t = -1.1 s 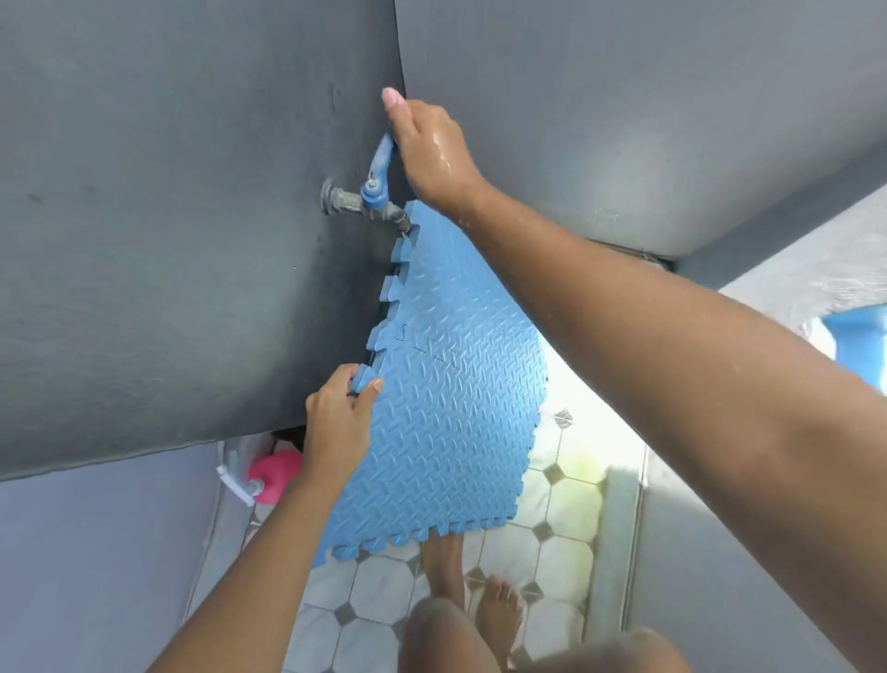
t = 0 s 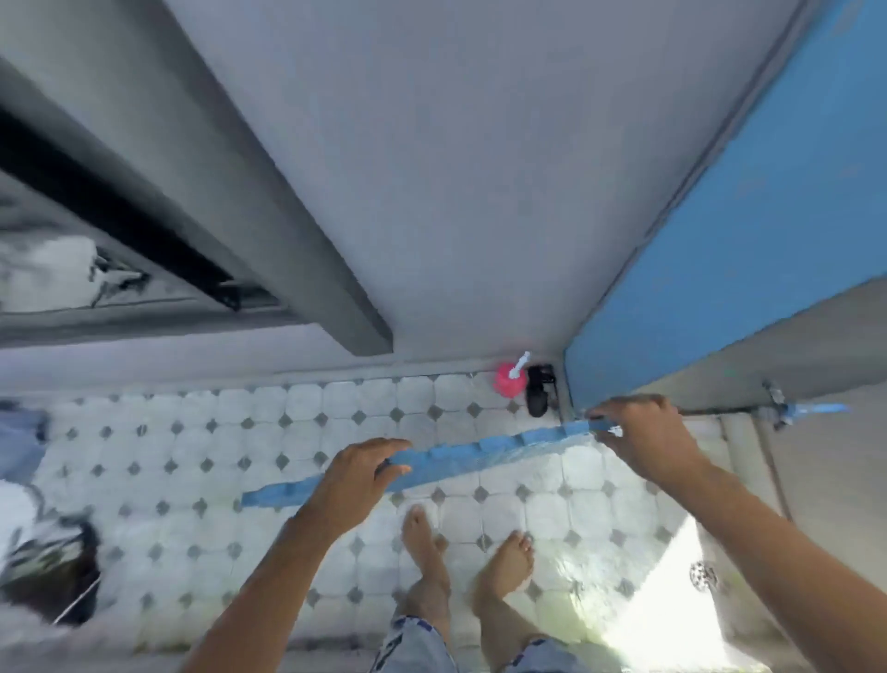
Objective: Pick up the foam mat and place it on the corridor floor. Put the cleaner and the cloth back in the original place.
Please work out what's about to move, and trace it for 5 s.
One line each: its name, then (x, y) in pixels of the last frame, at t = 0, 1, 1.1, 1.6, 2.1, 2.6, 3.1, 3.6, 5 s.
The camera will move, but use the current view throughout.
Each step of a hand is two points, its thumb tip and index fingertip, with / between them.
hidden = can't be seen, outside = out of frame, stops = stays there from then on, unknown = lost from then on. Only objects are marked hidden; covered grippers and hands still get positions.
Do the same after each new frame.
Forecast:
blue foam mat: (437, 462) (348, 488) (340, 491) (321, 497) (304, 501) (304, 501) (304, 501) (304, 501) hidden
pink spray bottle: (510, 377) (510, 377) (510, 377) (510, 377) (510, 377) (510, 377) (512, 376) (500, 392) outside
dark cloth: (539, 387) (539, 387) (539, 387) (539, 387) (539, 387) (539, 387) (537, 385) (535, 403) outside
left hand: (406, 465)/(405, 453) (182, 585)/(181, 581) (174, 578)/(168, 579) (169, 563)/(141, 571) (240, 515)/(220, 513) (449, 431)/(437, 420) (517, 386)/(509, 367) (502, 387)/(495, 376) outside
right hand: (604, 449)/(593, 428) (227, 434)/(223, 438) (213, 432)/(211, 437) (194, 439)/(170, 439) (288, 475)/(287, 474) (511, 442)/(508, 446) (531, 452)/(533, 441) (542, 422)/(546, 410) outside

